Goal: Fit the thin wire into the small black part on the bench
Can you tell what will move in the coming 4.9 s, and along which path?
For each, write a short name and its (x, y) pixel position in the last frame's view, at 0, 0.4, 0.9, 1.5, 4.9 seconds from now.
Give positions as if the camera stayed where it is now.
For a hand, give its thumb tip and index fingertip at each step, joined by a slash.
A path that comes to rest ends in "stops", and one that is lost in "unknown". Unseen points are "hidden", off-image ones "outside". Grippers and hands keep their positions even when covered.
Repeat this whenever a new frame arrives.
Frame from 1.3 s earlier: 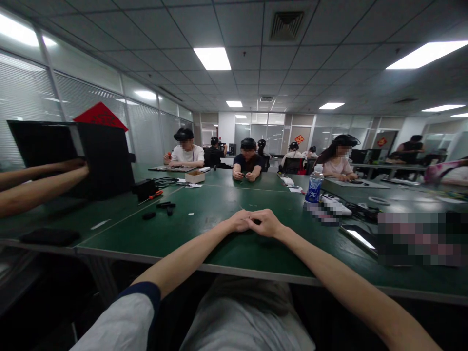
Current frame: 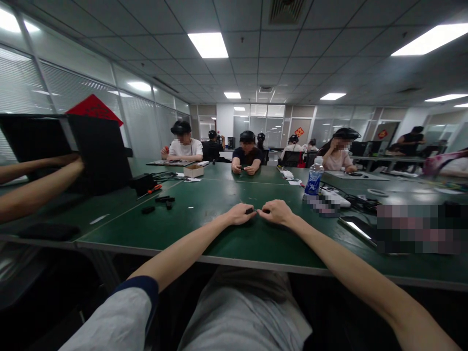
right hand: (259, 211)/(264, 214) (261, 212)/(266, 215) (249, 215)/(254, 218) (260, 211)/(265, 214) unknown

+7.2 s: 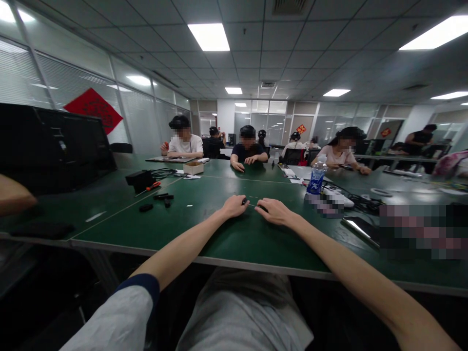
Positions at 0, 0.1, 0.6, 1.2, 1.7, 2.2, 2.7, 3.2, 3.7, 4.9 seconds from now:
small black plastic part: (244, 201) (244, 201) (245, 204) (240, 205) (248, 207) (246, 204) (246, 205) (246, 211) (249, 210) (249, 203)
left hand: (250, 203)/(245, 205) (249, 202)/(245, 205) (250, 204)/(244, 205) (243, 207)/(238, 209) (249, 210)/(244, 212) (252, 207)/(246, 208) (253, 207)/(247, 209) (254, 214)/(248, 216) (259, 217)/(251, 221) (259, 209)/(248, 212)
right hand: (257, 210)/(258, 209) (257, 210)/(258, 209) (258, 211)/(256, 209) (251, 215)/(253, 213) (254, 209)/(257, 210) (258, 207)/(261, 207) (260, 208)/(261, 209) (260, 212)/(266, 216) (262, 214)/(270, 222) (261, 210)/(268, 218)

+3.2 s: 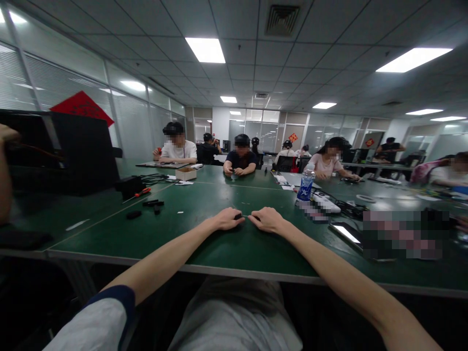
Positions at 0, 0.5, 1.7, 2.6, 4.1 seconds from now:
small black plastic part: (238, 216) (240, 216) (240, 209) (240, 205) (240, 205)
left hand: (246, 220)/(239, 222) (249, 222)/(241, 227) (249, 214)/(239, 218) (248, 205)/(243, 212) (244, 202)/(240, 208)

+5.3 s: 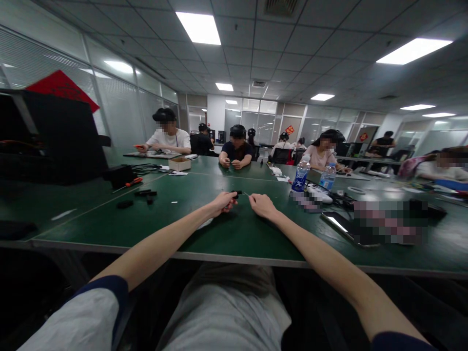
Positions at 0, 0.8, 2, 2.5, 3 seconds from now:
thin metal pick with black handle: (250, 196) (268, 193) (241, 201) (238, 206) (236, 209)
right hand: (251, 196)/(253, 202) (270, 194)/(272, 198) (240, 201)/(240, 203) (238, 207)/(240, 211) (236, 210)/(239, 213)

